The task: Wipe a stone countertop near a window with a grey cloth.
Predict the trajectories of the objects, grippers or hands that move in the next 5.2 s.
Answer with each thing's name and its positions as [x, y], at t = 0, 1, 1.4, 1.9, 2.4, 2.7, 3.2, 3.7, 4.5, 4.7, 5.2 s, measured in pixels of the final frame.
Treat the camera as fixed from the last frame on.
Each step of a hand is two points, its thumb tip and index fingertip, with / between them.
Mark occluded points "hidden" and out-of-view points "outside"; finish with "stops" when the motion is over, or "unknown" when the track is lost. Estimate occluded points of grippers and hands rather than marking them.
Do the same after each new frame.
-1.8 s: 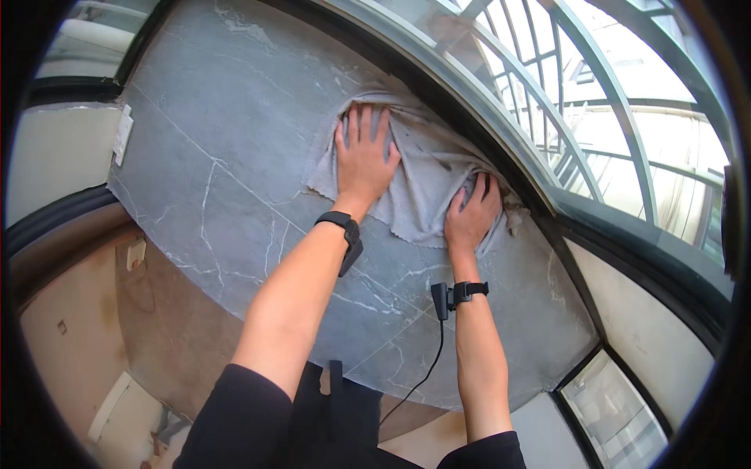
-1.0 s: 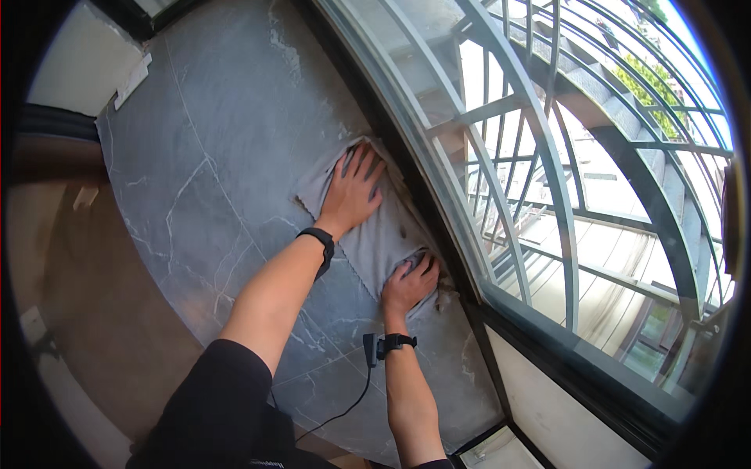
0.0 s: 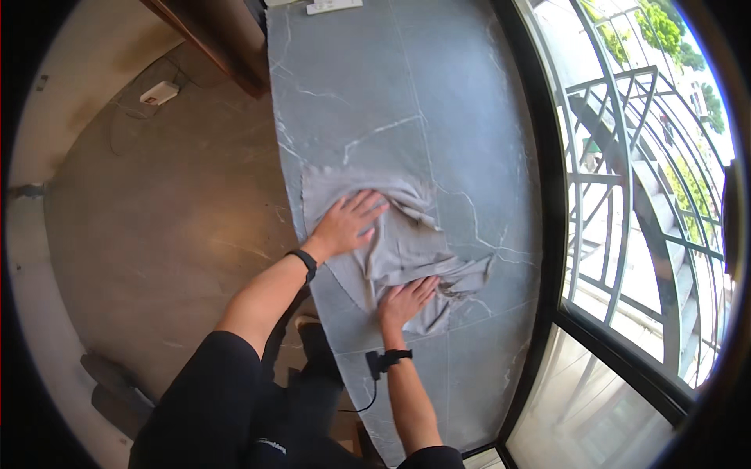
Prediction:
grey cloth: [399, 242] [411, 126] [415, 117] [417, 110] [408, 137] [404, 134] [380, 148] [381, 130] [385, 61] [380, 52] [390, 42]
left hand: [374, 231]/[388, 203] [384, 110]/[393, 82] [383, 100]/[393, 70] [399, 90]/[404, 60] [395, 133]/[401, 103] [385, 154]/[394, 124] [369, 176]/[372, 142] [370, 161]/[370, 124] [384, 93]/[384, 55] [392, 86]/[396, 49] [387, 70]/[387, 35]
right hand: [405, 281]/[430, 271] [459, 145]/[484, 135] [457, 136]/[479, 126] [459, 145]/[483, 134] [440, 146]/[462, 129] [432, 125]/[453, 103] [395, 140]/[422, 117] [402, 116]/[439, 104] [398, 49]/[425, 26] [397, 51]/[410, 22] [398, 29]/[426, 10]

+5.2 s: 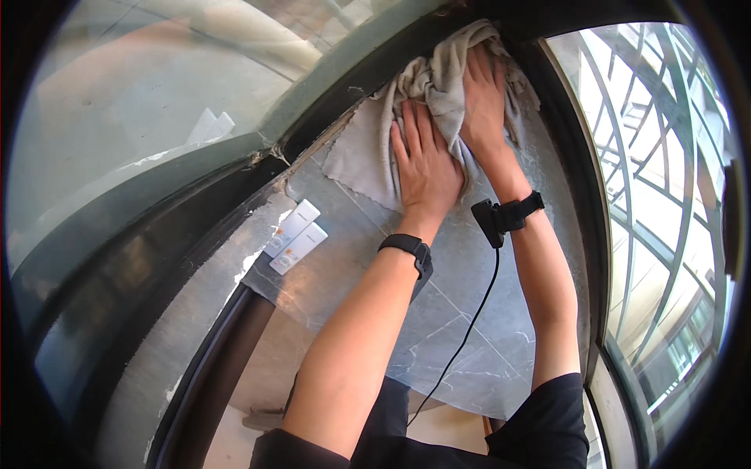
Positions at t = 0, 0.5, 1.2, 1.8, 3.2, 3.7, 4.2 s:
grey cloth: [437, 111] [441, 111] [407, 118] [376, 137] [352, 134] [347, 138] [319, 153]
left hand: [451, 148]/[428, 104] [453, 139]/[430, 96] [375, 192]/[372, 152] [372, 194]/[366, 169] [366, 184]/[360, 153] [364, 177]/[351, 161] [363, 171]/[350, 153]
right hand: [436, 89]/[454, 45] [459, 99]/[474, 64] [454, 84]/[469, 51] [379, 122]/[392, 81] [389, 70]/[417, 44] [357, 90]/[382, 55] [351, 82]/[377, 47]

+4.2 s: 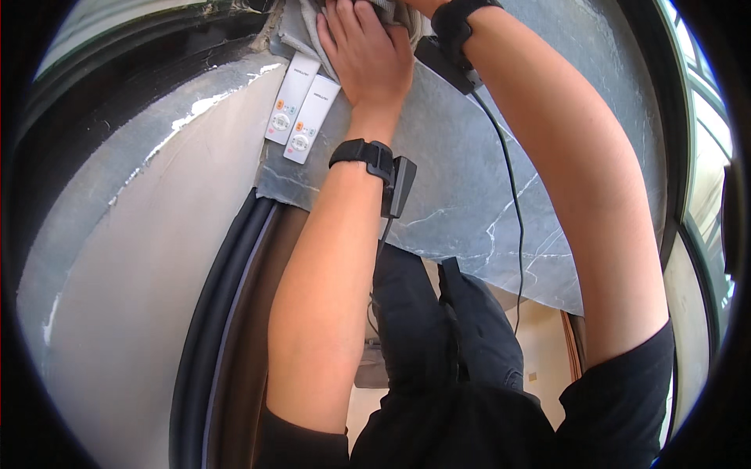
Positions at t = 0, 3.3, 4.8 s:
grey cloth: [323, 21] [355, 57] outside
left hand: [389, 24]/[364, 6] [610, 290]/[636, 265] [386, 19]/[339, 5]

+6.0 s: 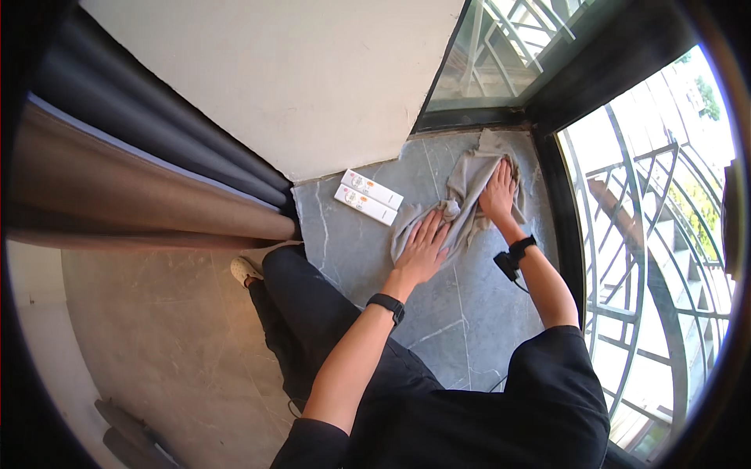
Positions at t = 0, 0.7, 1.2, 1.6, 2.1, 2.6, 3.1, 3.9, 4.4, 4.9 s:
grey cloth: [462, 197] [448, 184] [439, 187] [432, 182] [441, 194] [439, 179] [433, 196] [437, 187] [437, 204] [425, 198]
left hand: [445, 251]/[444, 222] [440, 235]/[434, 202] [438, 241]/[434, 209] [442, 235]/[435, 203] [436, 247]/[426, 213] [437, 232]/[427, 206] [438, 253]/[431, 223] [434, 244]/[426, 214] [432, 254]/[425, 224] [420, 241]/[419, 214]
right hand: [480, 184]/[496, 160] [450, 176]/[457, 151] [438, 182]/[421, 158] [426, 173]/[411, 150] [449, 182]/[457, 160] [454, 150]/[464, 137] [431, 195]/[425, 170] [443, 160]/[454, 141] [438, 209]/[436, 183] [422, 181]/[412, 156]

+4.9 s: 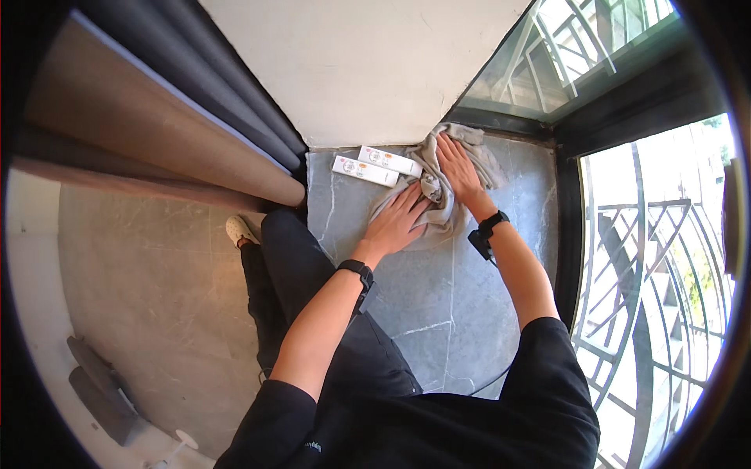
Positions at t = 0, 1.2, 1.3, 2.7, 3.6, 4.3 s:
left hand: [425, 226]/[429, 199] [412, 224]/[415, 194] [411, 224]/[415, 194] [412, 225]/[414, 195] [419, 222]/[422, 194] [429, 218]/[421, 200]
right hand: [439, 168]/[435, 141] [423, 149]/[427, 134] [423, 148]/[427, 133] [425, 147]/[429, 135] [437, 143]/[441, 134] [421, 148]/[423, 136]

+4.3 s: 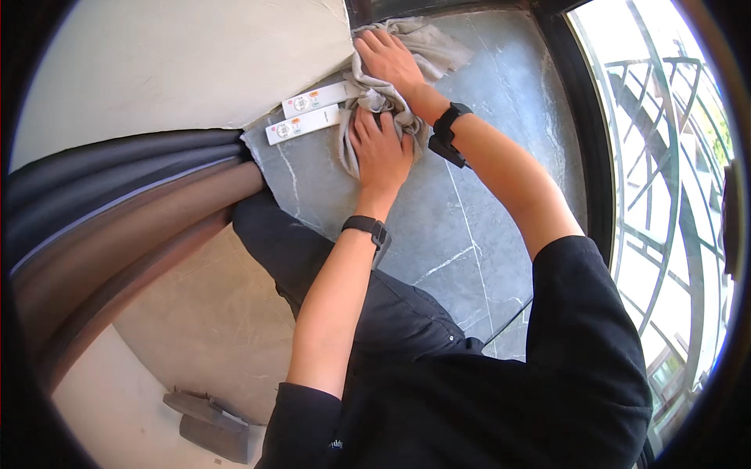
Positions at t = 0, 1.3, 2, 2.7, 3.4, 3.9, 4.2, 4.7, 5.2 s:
grey cloth: [390, 91] [444, 49] [432, 65] [423, 65] [395, 88] [401, 89] [405, 89] [408, 91] [412, 92]
left hand: [405, 133]/[387, 117] [421, 75]/[416, 43] [424, 90]/[417, 59] [421, 103]/[407, 75] [403, 129]/[387, 103] [407, 125]/[391, 101] [411, 122]/[393, 97] stops
right hand: [361, 61]/[357, 46] [483, 20]/[507, 9] [443, 41]/[465, 19] [424, 44]/[437, 28] [387, 66]/[372, 48] [389, 56]/[374, 41] [394, 49]/[382, 34] [398, 41]/[389, 28] [402, 42]/[393, 28]

